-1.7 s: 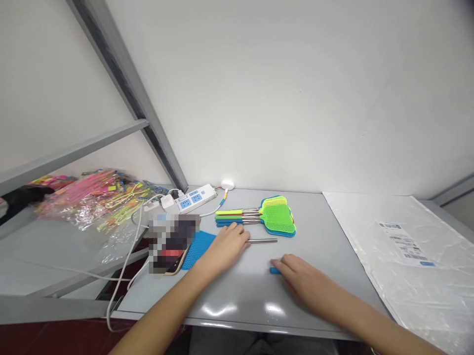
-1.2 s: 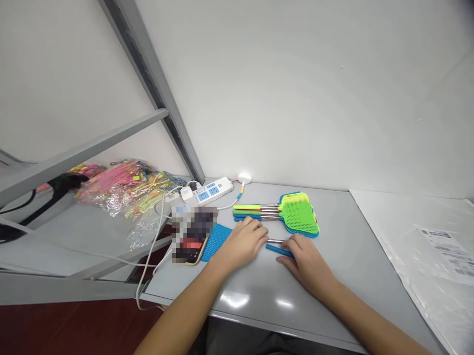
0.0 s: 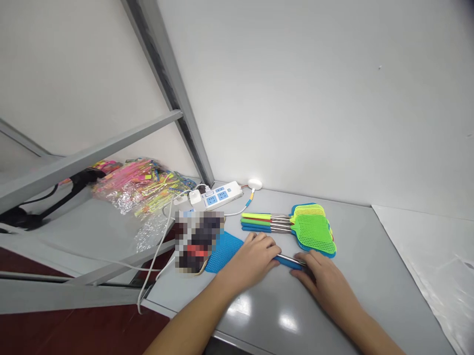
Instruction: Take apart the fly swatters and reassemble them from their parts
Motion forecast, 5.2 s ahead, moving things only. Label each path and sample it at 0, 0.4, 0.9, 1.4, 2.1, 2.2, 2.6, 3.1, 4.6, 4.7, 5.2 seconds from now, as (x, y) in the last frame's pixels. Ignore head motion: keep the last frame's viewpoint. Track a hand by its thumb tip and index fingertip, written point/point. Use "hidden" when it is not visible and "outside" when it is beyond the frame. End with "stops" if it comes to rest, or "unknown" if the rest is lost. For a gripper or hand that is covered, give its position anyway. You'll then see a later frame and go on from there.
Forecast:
green swatter head: (313, 232) (313, 232) (317, 214) (317, 216) (319, 221) (326, 221) (379, 271) outside outside outside outside
green handle grip: (256, 221) (256, 221) (256, 221) (256, 221) (272, 237) (275, 240) (289, 255) outside (372, 335) (361, 339) outside
metal swatter rod: (281, 226) (281, 226) (274, 226) (273, 225) (275, 228) (275, 228) (303, 262) hidden hidden hidden (366, 353)
left hand: (281, 263)/(279, 260) (282, 267)/(277, 259) (280, 262)/(272, 254) (278, 255)/(268, 250) (269, 239)/(266, 239) (265, 235)/(265, 232) (290, 259)/(288, 252) outside outside/(347, 348) outside outside
right hand: (295, 270)/(295, 262) (303, 258)/(301, 252) (279, 221)/(278, 221) (277, 224)/(276, 222) (283, 225)/(279, 225) (285, 225)/(281, 224) (304, 266)/(308, 270) outside (414, 354)/outside (402, 351)/outside (398, 340)/(396, 349)

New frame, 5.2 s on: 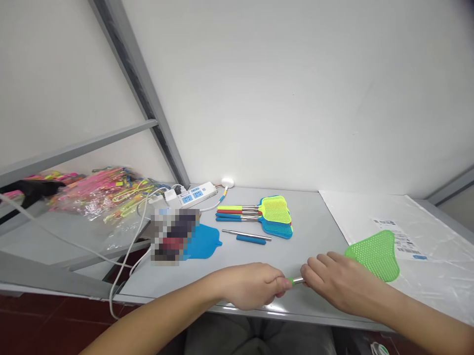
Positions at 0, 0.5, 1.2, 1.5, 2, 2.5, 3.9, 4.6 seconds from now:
green swatter head: (374, 256) (386, 238) (400, 276) (395, 278) (336, 293) (277, 302) outside (221, 308)
green handle grip: (290, 282) (264, 264) (254, 246) (254, 245) (254, 244) (248, 245) stops
metal swatter rod: (302, 280) (319, 250) (320, 288) (323, 298) (423, 262) (376, 280) (326, 353) (335, 300)
left hand: (285, 282)/(265, 297) (268, 268)/(271, 271) (243, 250)/(245, 250) (243, 247)/(245, 246) (247, 250)/(249, 246) (265, 284)/(269, 271) (210, 335)/(205, 298) (212, 298)/(219, 300)
right hand: (322, 267)/(321, 274) (330, 248)/(332, 251) (331, 286)/(332, 287) (335, 290)/(330, 288) (373, 268)/(356, 260) (341, 272)/(338, 277) (291, 347)/outside (299, 292)/(288, 276)

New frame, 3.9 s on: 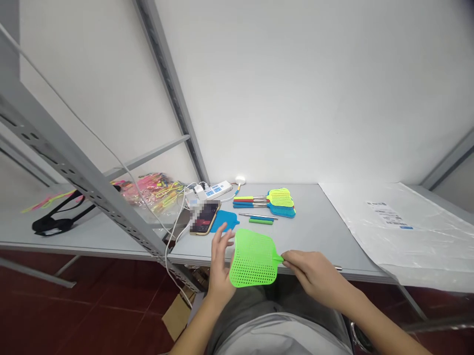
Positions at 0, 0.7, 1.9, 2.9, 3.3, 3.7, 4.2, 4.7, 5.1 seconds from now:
green swatter head: (254, 259) (245, 244) (228, 223) (223, 220) stops
metal swatter rod: (311, 264) (317, 234) (260, 213) (272, 211) (283, 209) (273, 204) (260, 211) (250, 212) (260, 215)
left hand: (237, 254)/(233, 233) (236, 241)/(240, 246) (215, 241)/(218, 232) (228, 232)/(235, 224) (252, 220)/(250, 209) (243, 221)/(240, 211) (232, 228)/(235, 224) (234, 226)/(236, 223) (246, 215)/(242, 204)
right hand: (288, 263)/(287, 272) (294, 235)/(286, 225) (249, 216)/(246, 221) (246, 219)/(258, 222) (259, 209)/(270, 219) (250, 203)/(262, 214) (252, 208)/(244, 204) (257, 210)/(250, 212) (279, 226)/(278, 219)

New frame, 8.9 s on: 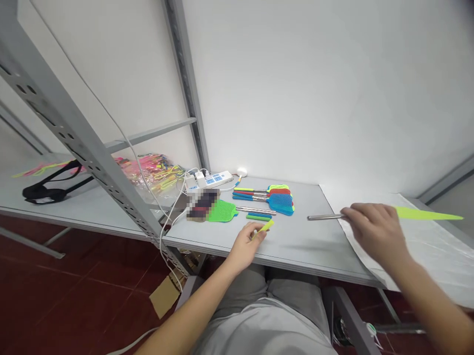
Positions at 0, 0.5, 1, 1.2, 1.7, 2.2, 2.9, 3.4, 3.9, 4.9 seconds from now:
yellow swatter head: (426, 214) (354, 223) (317, 211) (316, 211) (303, 217) (301, 218) (327, 219) (318, 221) (301, 226) (284, 192)
metal swatter rod: (337, 216) (314, 235) (325, 185) (331, 181) (328, 185) (337, 192) (275, 213) (272, 224) (259, 226) (251, 207)
left hand: (266, 232)/(266, 233) (260, 228)/(262, 227) (259, 220)/(260, 213) (258, 220)/(259, 213) (257, 221)/(258, 214) (257, 220)/(258, 213) (249, 213)/(250, 204) (263, 226)/(259, 229) (250, 225)/(247, 229) (264, 204)/(263, 207)
right hand: (348, 215)/(345, 213) (322, 228)/(317, 221) (316, 193)/(317, 193) (320, 186)/(320, 190) (315, 192)/(316, 193) (316, 197)/(319, 199) (282, 214)/(279, 216) (276, 224)/(278, 226) (286, 213)/(295, 216) (293, 189)/(293, 189)

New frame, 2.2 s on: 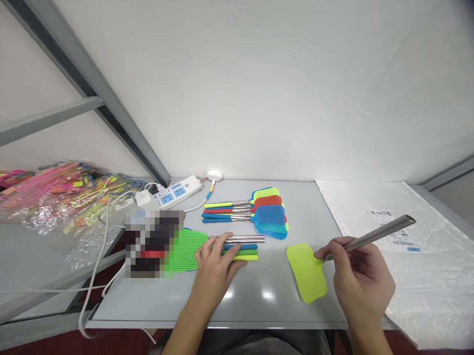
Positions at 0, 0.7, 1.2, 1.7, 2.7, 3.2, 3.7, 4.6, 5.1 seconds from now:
yellow swatter head: (307, 272) (348, 280) (333, 280) (308, 295) (278, 242) (210, 291) (180, 271) (185, 256) (185, 256)
yellow handle grip: (244, 257) (244, 269) stops
metal swatter rod: (368, 238) (266, 261) (263, 277) (245, 283) (227, 277) (176, 302) (155, 327) (168, 288) (234, 228)
left hand: (241, 259)/(241, 248) (224, 270)/(226, 253) (249, 282)/(244, 288) (228, 288)/(225, 295) (245, 285)/(244, 275) (183, 275)/(187, 274) (120, 288)/(127, 299) (105, 281)/(126, 287) (202, 265)/(194, 259)
right hand: (331, 243)/(334, 244) (276, 268)/(272, 268) (268, 281)/(271, 284) (283, 271)/(296, 268) (295, 243)/(294, 234) (243, 271)/(234, 266) (206, 258)/(209, 260) (195, 271)/(199, 271) (247, 234)/(246, 235)

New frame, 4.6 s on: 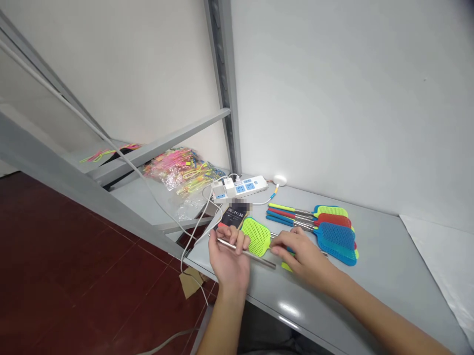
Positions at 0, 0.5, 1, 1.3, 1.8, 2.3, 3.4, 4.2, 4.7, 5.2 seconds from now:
yellow handle grip: (287, 266) (287, 266) (308, 276) (308, 272) (311, 270) (315, 276) stops
metal swatter rod: (247, 253) (298, 228) (297, 240) (309, 245) stops
blue fly swatter: (315, 232) (315, 232) (315, 232) (315, 232) (315, 232) (315, 232) (315, 227) (408, 331) (373, 347) (335, 316)
left hand: (218, 227)/(229, 237) (279, 246)/(273, 238) (316, 282)/(309, 242) (320, 281)/(309, 240) (320, 276)/(313, 246) (291, 277)/(290, 250) (331, 286)/(316, 249) (320, 278)/(307, 245) stops
right hand: (271, 249)/(271, 250) (315, 238)/(311, 239) (308, 241)/(307, 246) (326, 241)/(318, 239) (341, 280)/(337, 265) (325, 289)/(332, 266) (298, 219)/(298, 221) (373, 295)/(371, 292) (357, 304)/(354, 308) (332, 288)/(337, 285)

